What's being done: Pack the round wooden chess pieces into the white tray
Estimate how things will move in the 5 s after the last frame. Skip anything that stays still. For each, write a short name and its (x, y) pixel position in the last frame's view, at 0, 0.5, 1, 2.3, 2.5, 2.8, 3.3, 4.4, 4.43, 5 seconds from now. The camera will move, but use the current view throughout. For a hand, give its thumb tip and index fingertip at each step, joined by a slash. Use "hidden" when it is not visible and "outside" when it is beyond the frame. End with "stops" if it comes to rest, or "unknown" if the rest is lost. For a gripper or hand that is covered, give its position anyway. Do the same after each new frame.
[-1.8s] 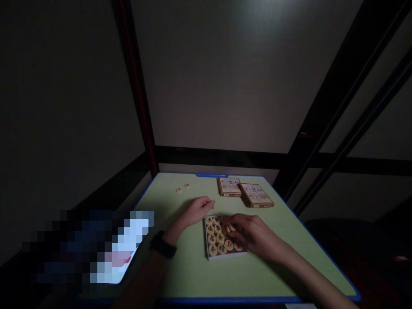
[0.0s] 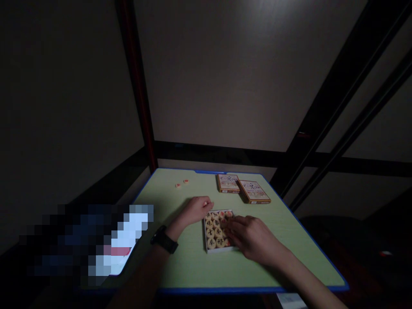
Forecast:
left hand: (212, 203)/(210, 211) (212, 203)/(209, 211) (212, 204)/(209, 211) (212, 204)/(210, 211) (212, 204)/(210, 211) (212, 204)/(210, 211) (212, 204)/(210, 211) (217, 202)/(217, 194) (217, 202)/(217, 194) (211, 201)/(213, 193)
right hand: (230, 233)/(222, 229) (230, 231)/(229, 234) (229, 231)/(230, 236) (232, 231)/(230, 234) (235, 231)/(226, 231) (235, 233)/(225, 236) (232, 232)/(220, 231) (209, 206)/(207, 197) (208, 205)/(206, 199) (220, 195)/(214, 188)

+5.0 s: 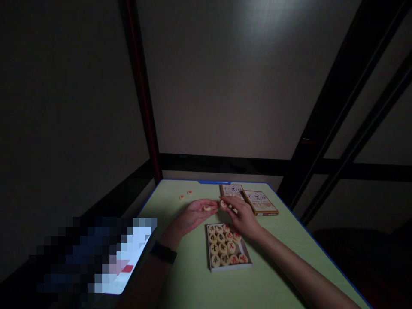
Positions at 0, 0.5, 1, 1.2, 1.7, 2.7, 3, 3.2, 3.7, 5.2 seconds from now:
round wooden chess piece: (182, 197) (183, 196) (184, 195) (184, 195) (197, 208) (197, 214) (196, 211) (195, 209) (197, 211) (206, 216)
round wooden chess piece: (189, 193) (189, 193) (192, 192) (196, 195) (207, 206) (206, 214) stops
round wooden chess piece: (223, 204) (214, 206) hidden hidden hidden (218, 212) (219, 210) (229, 212) (237, 235) hidden
left hand: (214, 214)/(216, 205) (190, 203)/(193, 203) (182, 198)/(186, 194) (182, 196)/(186, 196) (196, 211)/(202, 209) (199, 219)/(202, 213) (198, 217)/(201, 209) (198, 213)/(200, 209) (202, 213)/(200, 211) (209, 221)/(209, 206)
right hand: (224, 207)/(217, 200) (214, 210)/(213, 209) (196, 195)/(191, 195) (192, 196)/(187, 196) (208, 211)/(205, 209) (217, 219)/(218, 215) (219, 214)/(217, 214) (231, 218)/(226, 217) (238, 252)/(236, 245) (208, 221)/(205, 216)

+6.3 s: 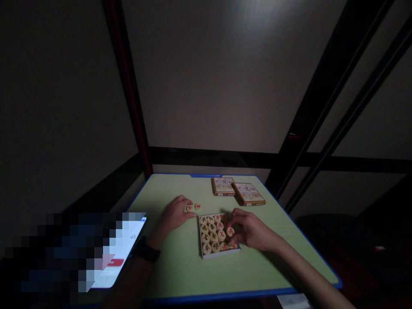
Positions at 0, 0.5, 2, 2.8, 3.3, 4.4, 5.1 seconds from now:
round wooden chess piece: (197, 206) (197, 206) hidden hidden (197, 208) (211, 226) (226, 240)
round wooden chess piece: (188, 209) (188, 207) (232, 235) (230, 242) hidden hidden hidden
left hand: (194, 214)/(193, 206) (191, 210)/(191, 207) (202, 209)/(206, 206) (198, 207)/(204, 207) (198, 210)/(202, 206) (211, 232)/(218, 207) (202, 200)/(201, 195)
right hand: (230, 242)/(227, 231) (225, 233)/(227, 228) (230, 242)/(227, 242) (231, 251)/(224, 249) (227, 248)/(226, 247) (210, 236)/(208, 224) (221, 256)/(222, 244)

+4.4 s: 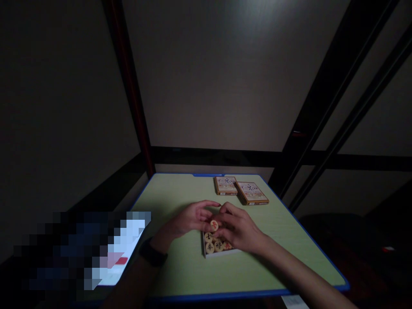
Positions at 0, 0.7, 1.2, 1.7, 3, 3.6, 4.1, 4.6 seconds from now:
printed chess box lid: (252, 192) (252, 192) (252, 192) (252, 192) (219, 220) (219, 231) stops
round wooden chess piece: (214, 226) (229, 239) (227, 244) (227, 244) hidden hidden hidden hidden
left hand: (214, 232)/(220, 207) (204, 199)/(203, 194) (208, 212)/(207, 213) (209, 216)/(209, 218) (204, 202)/(207, 207) (205, 212)/(210, 214) (208, 218)/(209, 217) (207, 255)/(214, 214)
right hand: (212, 235)/(210, 224) (223, 255)/(224, 244) (234, 255)/(233, 236) (241, 206)/(245, 196) (214, 234)/(215, 209) (227, 232)/(226, 218) (234, 232)/(230, 221) (232, 242)/(229, 215)

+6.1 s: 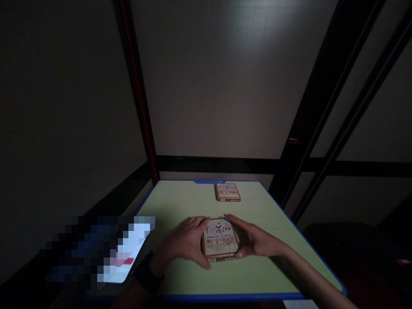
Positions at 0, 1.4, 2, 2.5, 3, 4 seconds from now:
printed chess box lid: (220, 238) (228, 188) (227, 192) (223, 217) stops
closed printed chess box: (227, 191) (227, 191) (228, 199) (224, 230) stops
left hand: (209, 269)/(214, 222) (218, 195)/(221, 189) (216, 199)/(220, 195) (216, 236)/(218, 218) unknown
right hand: (238, 258)/(226, 218) (235, 188)/(236, 188) (237, 192)/(235, 189) (235, 214)/(233, 210) (234, 233)/(231, 213) (231, 234)/(229, 214)

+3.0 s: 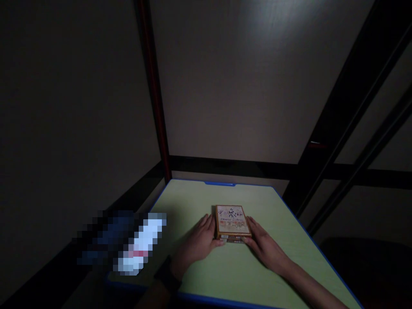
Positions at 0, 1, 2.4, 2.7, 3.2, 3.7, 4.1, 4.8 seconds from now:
right hand: (243, 239)/(241, 218) (240, 240)/(239, 219) (238, 238)/(237, 219) (238, 239)/(236, 220) (238, 244)/(235, 224) (248, 210)/(247, 228) (240, 210)/(244, 229) (234, 214)/(242, 224)

